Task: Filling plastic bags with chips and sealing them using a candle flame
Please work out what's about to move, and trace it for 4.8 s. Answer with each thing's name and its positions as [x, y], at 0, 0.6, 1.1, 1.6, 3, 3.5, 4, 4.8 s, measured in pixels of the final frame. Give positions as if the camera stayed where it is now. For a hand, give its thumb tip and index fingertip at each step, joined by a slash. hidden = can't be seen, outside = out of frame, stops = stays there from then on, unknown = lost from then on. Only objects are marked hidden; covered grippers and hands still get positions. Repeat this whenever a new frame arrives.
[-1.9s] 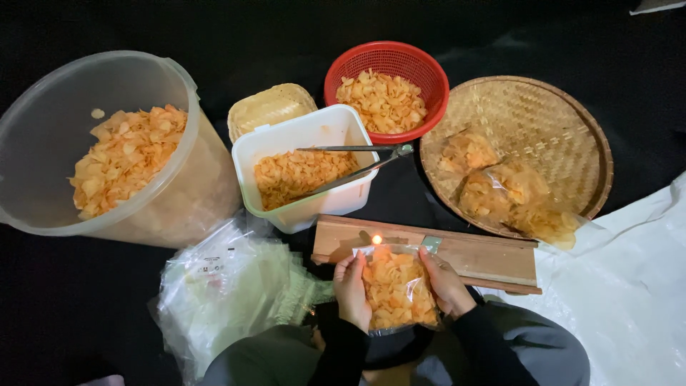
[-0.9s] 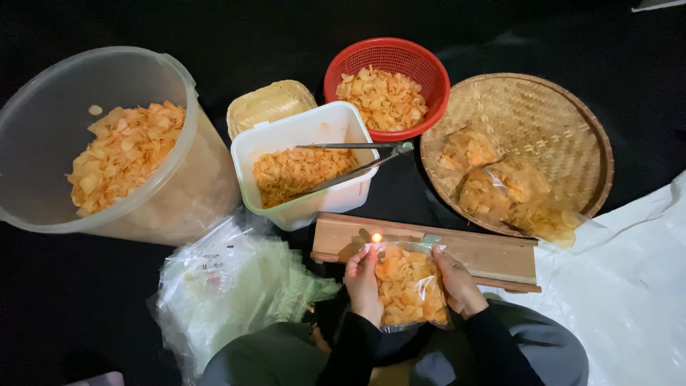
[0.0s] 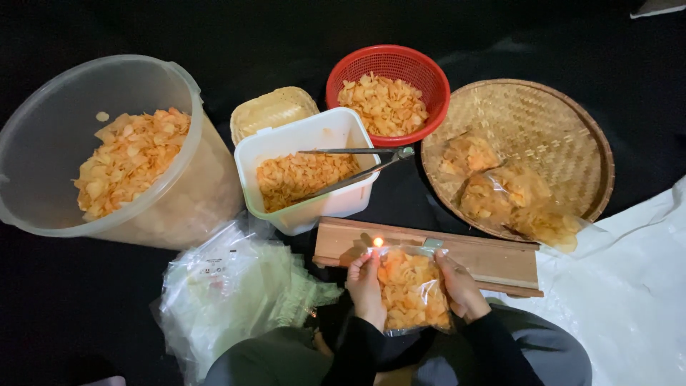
clear plastic bag of chips: [413, 289] [423, 288] [413, 289] [395, 289] [380, 308] [381, 309] [386, 306] [384, 301]
left hand: [373, 254]/[369, 258] [384, 251]/[371, 270] [374, 252]/[360, 267] [354, 256]/[345, 269] [360, 300]/[360, 298] [364, 303]/[362, 290] [358, 298]/[359, 298] [363, 299]/[367, 300]
right hand: [439, 250]/[426, 255] [453, 253]/[439, 256] [442, 252]/[428, 256] [421, 252]/[409, 259] [370, 304]/[375, 291] [378, 300]/[372, 304] [399, 299]/[403, 301] [426, 285]/[425, 284]

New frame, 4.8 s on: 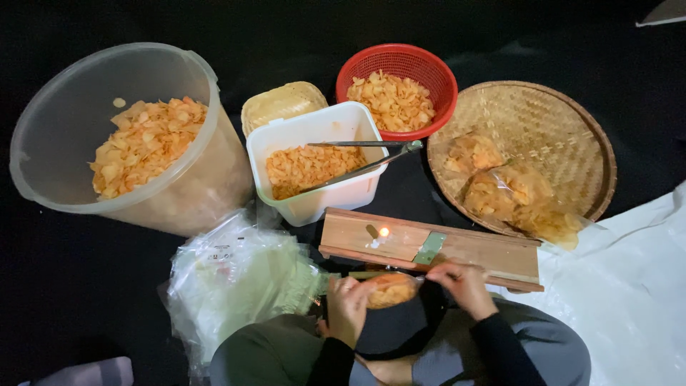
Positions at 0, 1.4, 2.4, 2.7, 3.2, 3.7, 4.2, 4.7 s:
clear plastic bag of chips: [389, 291] [400, 297] [418, 280] [414, 288] [411, 289] [409, 299] [412, 289] [413, 284]
left hand: [369, 287]/[373, 288] [375, 304]/[379, 290] [394, 271]/[389, 264] [375, 264]/[375, 261] [379, 260]/[383, 253] [381, 263]/[384, 260] [372, 257]/[373, 252] [373, 250]/[375, 250]
right hand: [430, 277]/[429, 276] [427, 278]/[416, 262] [431, 274]/[428, 254] [427, 285]/[421, 261] [423, 287]/[418, 261] [421, 295]/[415, 270] [424, 285]/[419, 264] [424, 282]/[421, 258]

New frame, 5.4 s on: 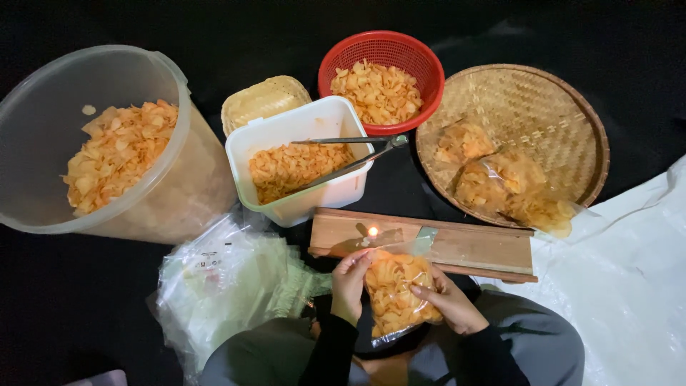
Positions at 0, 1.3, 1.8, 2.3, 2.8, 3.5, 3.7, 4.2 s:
clear plastic bag of chips: [401, 291] [404, 276] [418, 283] [411, 278] [407, 295] [397, 313] [395, 315] [390, 317]
left hand: [368, 257]/[369, 252] [377, 270]/[369, 262] [391, 275]/[383, 267] [384, 271]/[376, 264] [359, 266]/[368, 264] [360, 279]/[338, 253] [363, 282]/[345, 258] [364, 280]/[343, 258]
right hand: [412, 288]/[407, 266] [416, 270]/[413, 254] [428, 279]/[424, 263] [421, 275]/[418, 258] [422, 301]/[417, 265] [414, 318]/[411, 281] [411, 322]/[407, 282] [403, 323]/[400, 285]

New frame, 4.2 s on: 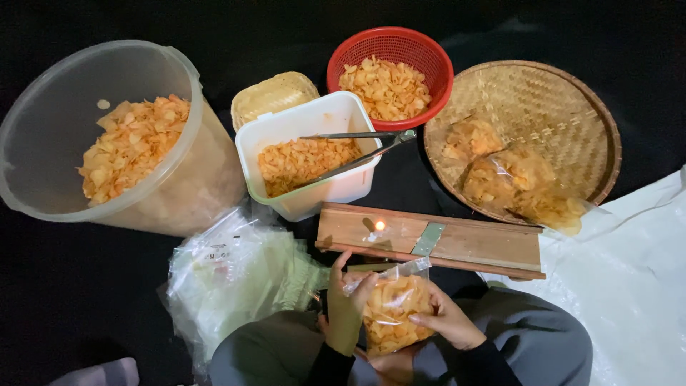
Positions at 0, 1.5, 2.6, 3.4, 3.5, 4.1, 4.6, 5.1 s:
clear plastic bag of chips: [397, 310] [404, 288] [406, 271] [423, 273] [422, 273] [399, 282] [387, 304] [381, 317]
left hand: [371, 272]/[351, 251] [361, 262]/[364, 258] [364, 240]/[362, 239] [384, 241]/[368, 251] [383, 240]/[367, 250] [357, 251]/[344, 269] [348, 285]/[342, 275] [341, 293]/[340, 298]
right hand: [410, 317]/[407, 279] [418, 295]/[416, 266] [418, 269]/[416, 256] [437, 274]/[435, 261] [436, 273]/[434, 260] [410, 288]/[411, 262] [402, 316]/[401, 279] [398, 328]/[394, 288]

